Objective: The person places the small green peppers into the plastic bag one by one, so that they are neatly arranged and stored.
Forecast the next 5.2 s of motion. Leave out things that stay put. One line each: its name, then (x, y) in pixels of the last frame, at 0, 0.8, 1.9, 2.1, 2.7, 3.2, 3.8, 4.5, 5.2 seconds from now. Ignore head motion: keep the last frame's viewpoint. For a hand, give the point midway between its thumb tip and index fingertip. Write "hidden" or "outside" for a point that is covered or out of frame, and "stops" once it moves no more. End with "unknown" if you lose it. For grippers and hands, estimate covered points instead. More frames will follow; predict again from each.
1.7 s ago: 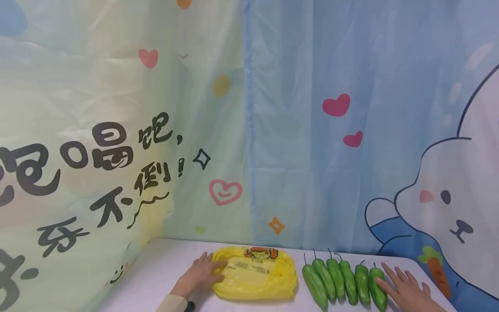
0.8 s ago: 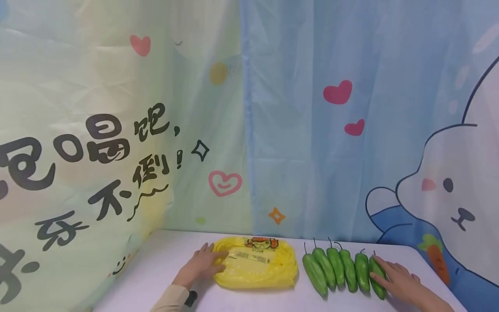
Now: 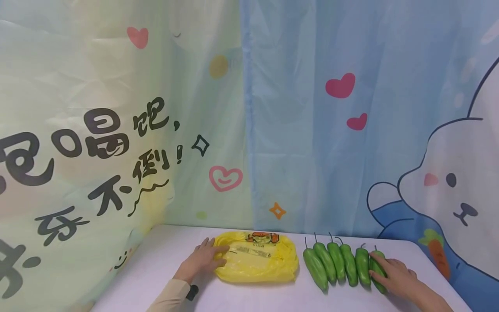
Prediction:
small green pepper: (377, 271) (379, 271) (380, 267) (379, 265) (377, 262) (374, 259) (370, 258) (364, 257) (360, 255)
right hand: (370, 261) (373, 261) (374, 257) (374, 255) (371, 252) (368, 249) (365, 248) (359, 246) (354, 245)

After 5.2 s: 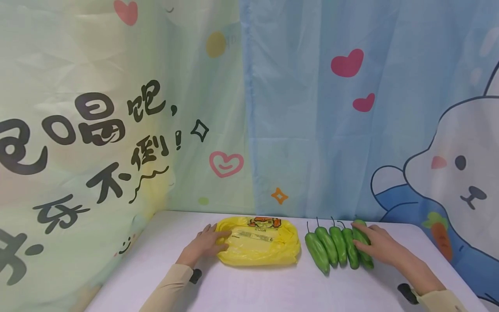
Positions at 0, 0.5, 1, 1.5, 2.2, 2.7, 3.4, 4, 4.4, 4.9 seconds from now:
small green pepper: (362, 240) (358, 240) (352, 239) (349, 239) (342, 238) (335, 236) (328, 234) (322, 232) (315, 232) (309, 232)
right hand: (356, 230) (353, 231) (348, 230) (344, 230) (338, 232) (331, 229) (324, 227) (318, 226) (311, 226) (305, 226)

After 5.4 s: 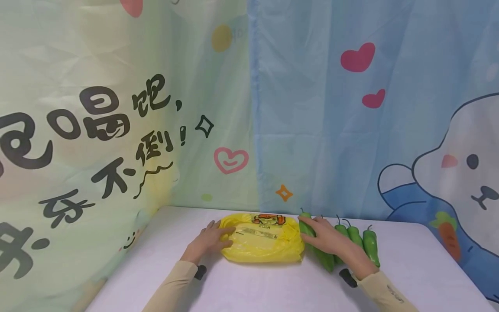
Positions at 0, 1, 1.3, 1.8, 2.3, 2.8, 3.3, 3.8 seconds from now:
small green pepper: (307, 231) (296, 231) (293, 229) (285, 229) (281, 229) (272, 229) (261, 231) (254, 231)
right hand: (304, 225) (293, 224) (289, 222) (282, 221) (278, 222) (269, 222) (259, 225) (254, 226)

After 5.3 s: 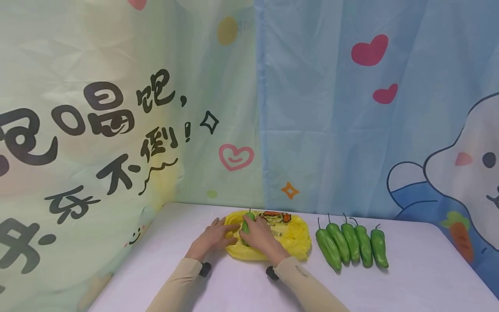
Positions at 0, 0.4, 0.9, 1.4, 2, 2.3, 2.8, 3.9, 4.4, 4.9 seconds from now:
right hand: (248, 221) (247, 221) (247, 223) (247, 223) (248, 223) (249, 222) (252, 221) (270, 220) (277, 220) unknown

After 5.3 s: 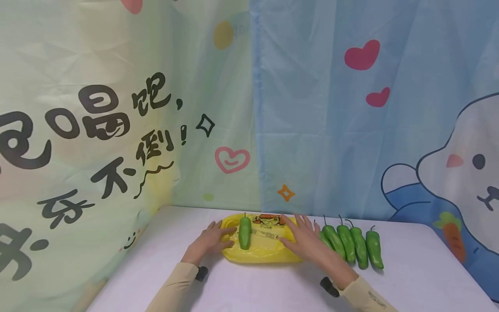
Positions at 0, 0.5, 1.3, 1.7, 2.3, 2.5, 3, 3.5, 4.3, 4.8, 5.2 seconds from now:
small green pepper: (373, 250) (373, 250) (373, 250) (373, 250) (373, 250) (373, 250) (373, 250) (373, 250) (375, 244) (375, 243) (375, 239)
right hand: (287, 225) (300, 229) (319, 230) (327, 232) (347, 231) (352, 231) (362, 237) (366, 242) (369, 246) (370, 245) (370, 241)

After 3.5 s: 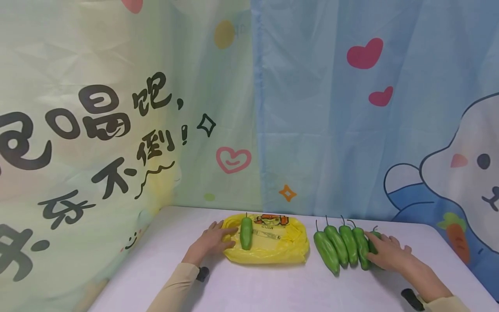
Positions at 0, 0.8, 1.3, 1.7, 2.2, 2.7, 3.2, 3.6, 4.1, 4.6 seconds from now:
small green pepper: (375, 247) (378, 246) (378, 245) (379, 241) (377, 236) (374, 232) (369, 229) (364, 227) (357, 226) (348, 223)
right hand: (369, 242) (372, 247) (373, 246) (372, 242) (371, 236) (369, 232) (364, 229) (359, 226) (352, 225) (344, 222)

